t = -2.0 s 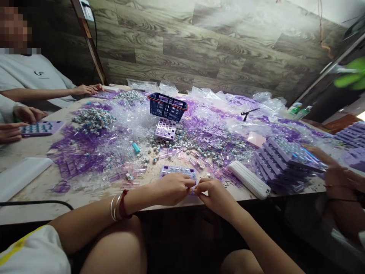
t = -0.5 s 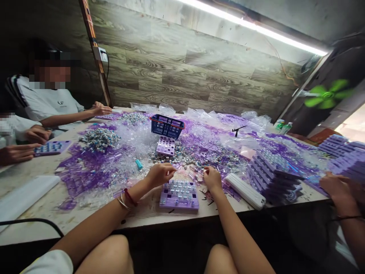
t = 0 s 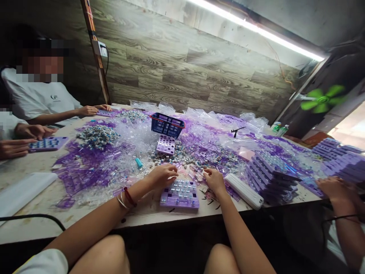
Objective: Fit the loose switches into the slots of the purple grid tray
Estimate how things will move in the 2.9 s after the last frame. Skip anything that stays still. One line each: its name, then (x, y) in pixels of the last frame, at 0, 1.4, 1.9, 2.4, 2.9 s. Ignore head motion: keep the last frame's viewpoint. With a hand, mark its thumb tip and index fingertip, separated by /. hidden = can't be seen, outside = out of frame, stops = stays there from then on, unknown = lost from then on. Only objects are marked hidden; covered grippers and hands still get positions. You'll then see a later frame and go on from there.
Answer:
left hand: (175, 177)/(177, 178) (176, 186)/(185, 185) stops
right hand: (205, 173)/(203, 172) (197, 159)/(200, 159) (194, 155)/(194, 152) (187, 141)/(189, 138) (186, 145)/(188, 142)

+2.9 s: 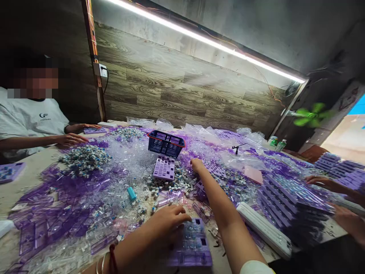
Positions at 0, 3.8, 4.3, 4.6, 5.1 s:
right hand: (188, 165)/(189, 162) (217, 161)/(218, 160) (214, 166)/(214, 163) (191, 157)/(191, 155) (186, 161)/(186, 159)

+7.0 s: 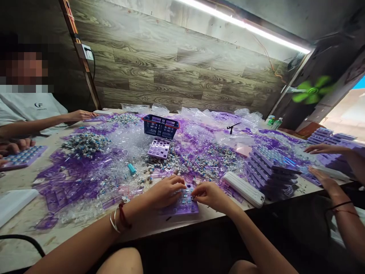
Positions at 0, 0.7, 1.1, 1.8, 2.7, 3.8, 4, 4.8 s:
right hand: (195, 198)/(190, 198) (194, 195)/(188, 195) (196, 192)/(188, 188) (195, 195)/(187, 191) (195, 195)/(189, 194) (184, 168)/(180, 166) (184, 168)/(179, 166) (197, 200)/(196, 194)

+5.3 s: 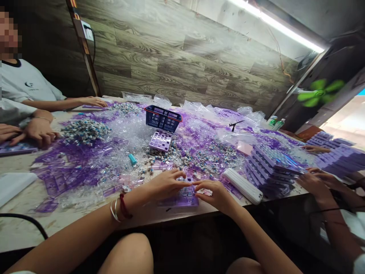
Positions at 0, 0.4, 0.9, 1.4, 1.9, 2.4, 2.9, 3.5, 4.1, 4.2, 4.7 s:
small clear switch: hidden hidden hidden hidden hidden hidden (207, 173) (205, 170) (180, 176) (179, 174) (176, 179)
left hand: (181, 185)/(194, 184) (184, 195)/(192, 188) (181, 193)/(194, 187) (186, 193)/(193, 192) (187, 192)/(193, 190) (188, 194)/(193, 193) (174, 172)/(178, 174) (156, 161)/(161, 159) (154, 169)/(157, 166) (155, 168)/(158, 165) (159, 166)/(161, 165)
right hand: (196, 194)/(195, 193) (195, 192)/(192, 196) (195, 192)/(194, 197) (194, 192)/(193, 198) (195, 193)/(193, 196) (214, 175)/(208, 173) (213, 176)/(207, 174) (207, 172)/(203, 171) (183, 177)/(179, 176) (183, 176)/(177, 176) (180, 182)/(175, 181)

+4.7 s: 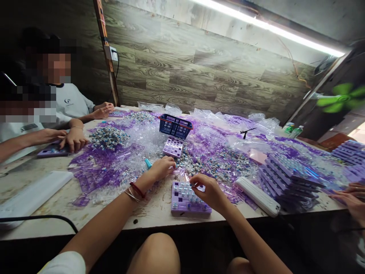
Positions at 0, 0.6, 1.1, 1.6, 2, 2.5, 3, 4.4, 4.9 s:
left hand: (172, 170)/(175, 169) (177, 173)/(184, 172) (176, 168)/(177, 170) stops
right hand: (194, 186)/(190, 185) (192, 189)/(187, 189) (190, 192)/(185, 192) (187, 195)/(178, 194) (187, 196)/(180, 195) (186, 196)/(182, 197) (184, 191)/(182, 194) (183, 199)/(176, 200) (186, 199)/(174, 195)

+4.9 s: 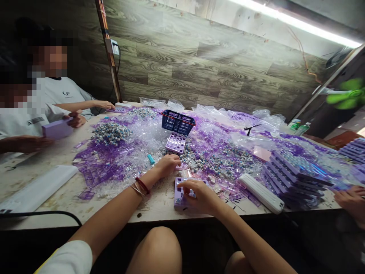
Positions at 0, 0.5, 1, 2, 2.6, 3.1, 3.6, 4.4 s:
left hand: (176, 165)/(178, 167) (176, 165)/(179, 167) (176, 165)/(178, 167) (176, 165)/(179, 167) (183, 169)/(185, 167) (180, 187)/(184, 185) (178, 192)/(179, 189) (182, 194)/(177, 185)
right hand: (189, 194)/(177, 190) (188, 192)/(178, 188) (187, 193)/(180, 191) (188, 193)/(182, 193) (197, 178)/(194, 171) (192, 191)/(190, 192) (191, 194)/(186, 197) (191, 194)/(186, 199)

